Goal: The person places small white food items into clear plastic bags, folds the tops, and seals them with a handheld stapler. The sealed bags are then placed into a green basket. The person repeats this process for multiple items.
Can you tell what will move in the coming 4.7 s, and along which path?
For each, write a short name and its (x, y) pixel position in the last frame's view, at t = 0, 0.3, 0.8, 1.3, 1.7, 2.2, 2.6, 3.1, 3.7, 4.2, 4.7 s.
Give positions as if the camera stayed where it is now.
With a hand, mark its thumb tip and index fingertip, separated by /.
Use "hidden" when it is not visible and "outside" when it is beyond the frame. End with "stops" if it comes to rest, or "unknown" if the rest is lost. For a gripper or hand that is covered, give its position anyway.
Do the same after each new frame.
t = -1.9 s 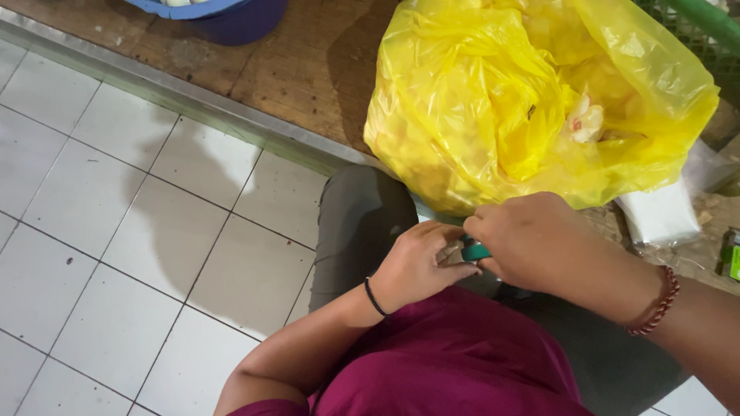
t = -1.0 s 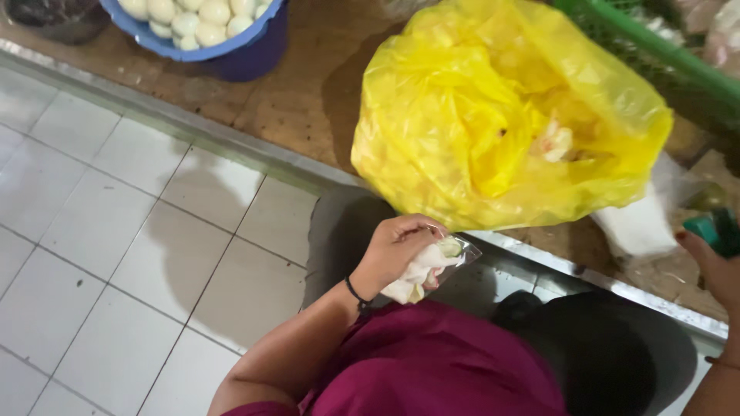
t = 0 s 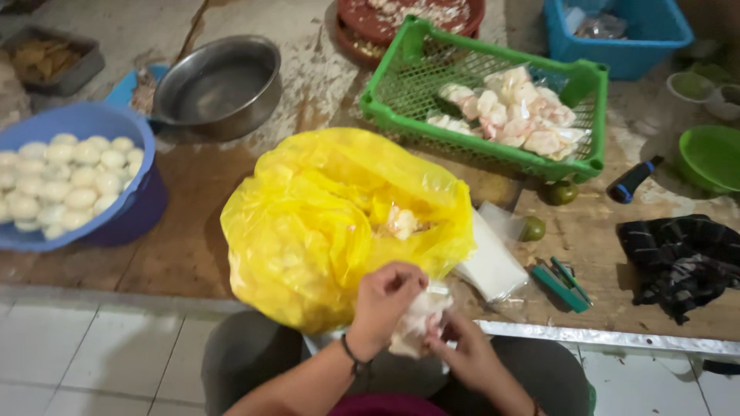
clear bag of white crackers: (421, 321) (409, 316) (511, 144) (551, 83) (551, 83) (551, 83) (551, 83) (551, 83) hidden hidden hidden
left hand: (416, 282)/(419, 277) (395, 276)/(399, 278) (363, 263)/(382, 261) (385, 308)/(394, 291) (407, 330)/(413, 308) (395, 311)/(397, 299) (394, 316)/(396, 302) (387, 308)/(394, 303) (392, 308)/(395, 302) (389, 313)/(394, 301) (407, 323)/(410, 313)
right hand: (430, 343)/(433, 310) (423, 340)/(421, 307) (513, 133)/(508, 136) (535, 201)/(539, 194) (536, 262)/(542, 258) (492, 174)/(491, 170) (456, 121)/(455, 115) (443, 127)/(454, 105) (518, 79)/(576, 51) (580, 222)/(582, 214) (510, 272)/(515, 264)

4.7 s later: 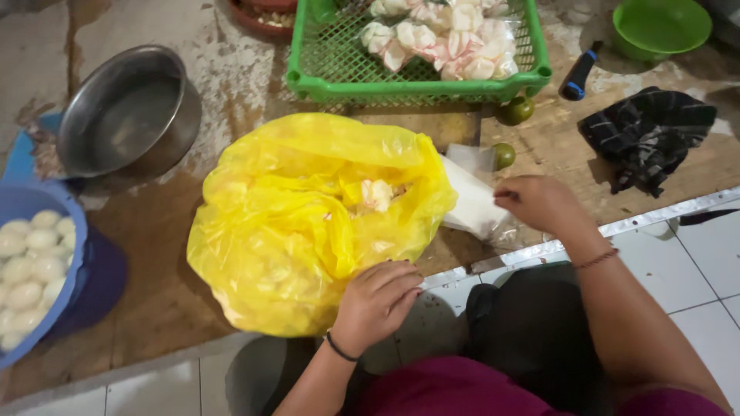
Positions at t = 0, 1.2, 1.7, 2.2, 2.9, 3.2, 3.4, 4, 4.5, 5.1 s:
small clear plastic bag with crackers: hidden (374, 198) (338, 217) (299, 243) (278, 253) (280, 252) (266, 255) (271, 254) (276, 256) (278, 257)
white pink-edged cracker: hidden hidden hidden hidden hidden (378, 194) (404, 208) (338, 239) (322, 250) (314, 251)
left hand: (418, 290)/(417, 280) (372, 246)/(362, 226) (290, 239)/(313, 208) (271, 244)/(284, 225) (251, 257)/(257, 240) (256, 256)/(256, 240) (243, 259)/(242, 242) (254, 262)/(246, 243) (265, 264)/(254, 244) (287, 260)/(252, 245)
right hand: (495, 202)/(497, 193) (399, 212)/(393, 204) (396, 172)/(380, 170) (383, 248)/(355, 259) (381, 206)/(385, 194) (391, 194)/(390, 187) (416, 198)/(410, 201) (363, 252)/(362, 245) (351, 260)/(336, 245) (356, 266)/(333, 248)

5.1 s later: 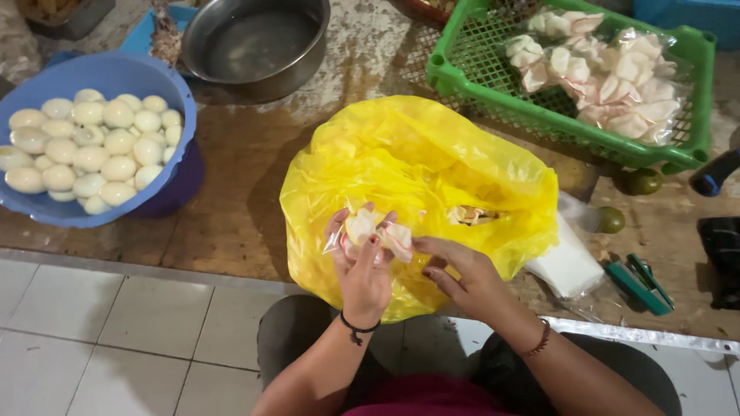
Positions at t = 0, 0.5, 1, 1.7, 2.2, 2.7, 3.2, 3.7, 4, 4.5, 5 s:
small clear plastic bag with crackers: (364, 232) (367, 232) (375, 236) (366, 229) (378, 236) (393, 242) (399, 244) (402, 245) (401, 246) (396, 246) (383, 239)
white pink-edged cracker: (398, 240) (403, 236) (410, 233) (427, 229) (412, 234) (426, 240) (427, 242) (411, 242) (409, 242) (407, 242) (390, 232)
left hand: (375, 241)/(345, 211) (378, 243)/(349, 212) (389, 246)/(349, 204) (371, 232)/(337, 198) (387, 241)/(350, 201) (399, 249)/(363, 204) (405, 249)/(373, 208) (389, 241)/(365, 205) (391, 241)/(366, 207) (401, 247)/(363, 210) (393, 241)/(360, 206)
right hand: (433, 273)/(419, 246) (431, 281)/(410, 255) (438, 279)/(423, 259) (452, 261)/(447, 228) (445, 260)/(429, 231) (446, 257)/(437, 238) (443, 260)/(437, 245) (436, 263)/(432, 255) (435, 267)/(434, 263) (436, 267)/(434, 265) (433, 272)/(416, 251)

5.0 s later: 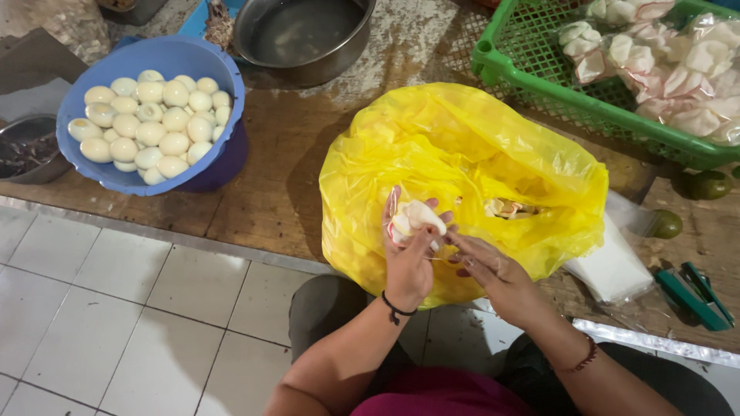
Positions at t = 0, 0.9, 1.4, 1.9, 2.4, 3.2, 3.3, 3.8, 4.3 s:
small clear plastic bag with crackers: (417, 225) (423, 225) (393, 208) (485, 188) (412, 187) (419, 189) (420, 191) (413, 191) (424, 195)
left hand: (428, 228)/(396, 191) (432, 230)/(396, 187) (412, 211)/(363, 174) (493, 193)/(487, 154) (427, 192)/(389, 156) (431, 194)/(394, 158) (439, 199)/(400, 158) (429, 195)/(390, 158) (441, 202)/(403, 158)
right hand: (466, 262)/(450, 240) (471, 270)/(443, 255) (532, 240)/(510, 216) (529, 231)/(520, 219) (506, 223)/(505, 214) (522, 227)/(514, 220) (518, 226)/(509, 221) (522, 222)/(515, 221) (528, 223)/(517, 219)

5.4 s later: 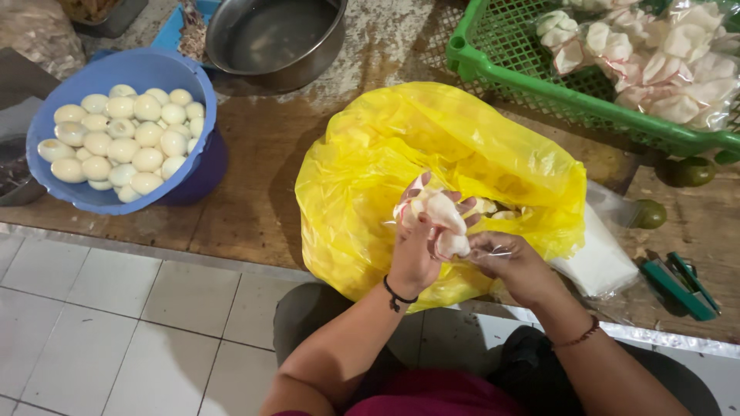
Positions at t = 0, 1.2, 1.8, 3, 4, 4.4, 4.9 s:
small clear plastic bag with crackers: (435, 221) (412, 207) (405, 207) (377, 193) (379, 191) (367, 190) (372, 190)
white pink-edged cracker: (452, 244) (432, 227) hidden hidden hidden hidden hidden
small white cracker: hidden hidden hidden hidden (475, 197) (482, 243) (467, 240)
left hand: (421, 215)/(426, 175) (405, 205)/(404, 176) (419, 221)/(419, 203) (396, 210)/(403, 204) (404, 206)/(405, 195) (396, 199)/(393, 186) (400, 199)/(402, 189)
right hand: (471, 256)/(464, 254) (473, 260)/(455, 233) (465, 273)/(441, 235) (516, 227)/(503, 216) (486, 206)/(483, 198) (503, 239)/(485, 237) (485, 232)/(473, 235)

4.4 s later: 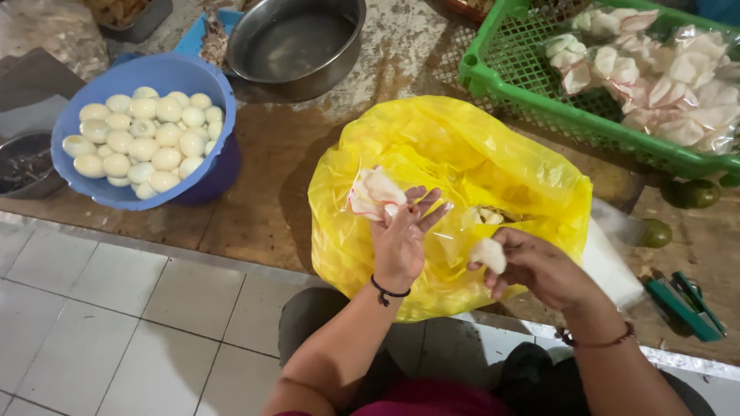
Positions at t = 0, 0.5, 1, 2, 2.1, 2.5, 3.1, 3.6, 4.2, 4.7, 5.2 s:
small clear plastic bag with crackers: (378, 196) (383, 198) (393, 206) (404, 214) (404, 214) (400, 209) (412, 220) (426, 225) (428, 228) (424, 225) (425, 222)
small white cracker: (489, 254) (474, 251) (478, 251) (470, 248) (473, 245) (465, 246) (462, 244) (466, 242) (466, 242) (457, 236) (457, 232)
left hand: (406, 206)/(404, 194) (411, 207)/(412, 197) (425, 217)/(430, 210) (438, 230)/(442, 213) (437, 228)/(440, 211) (428, 219)/(428, 205) (444, 237)/(445, 218) (447, 239)/(445, 217) (466, 252)/(464, 228) (461, 253)/(461, 228) (460, 253)/(462, 231)
right hand: (510, 251)/(492, 248) (492, 244)/(480, 246) (496, 237)/(491, 249) (489, 242)/(480, 246) (488, 242)/(481, 250) (488, 244)/(478, 257) (478, 252)/(466, 254) (488, 260)/(482, 267) (481, 262)/(482, 274) (483, 272)/(476, 264) (473, 287)/(473, 258)

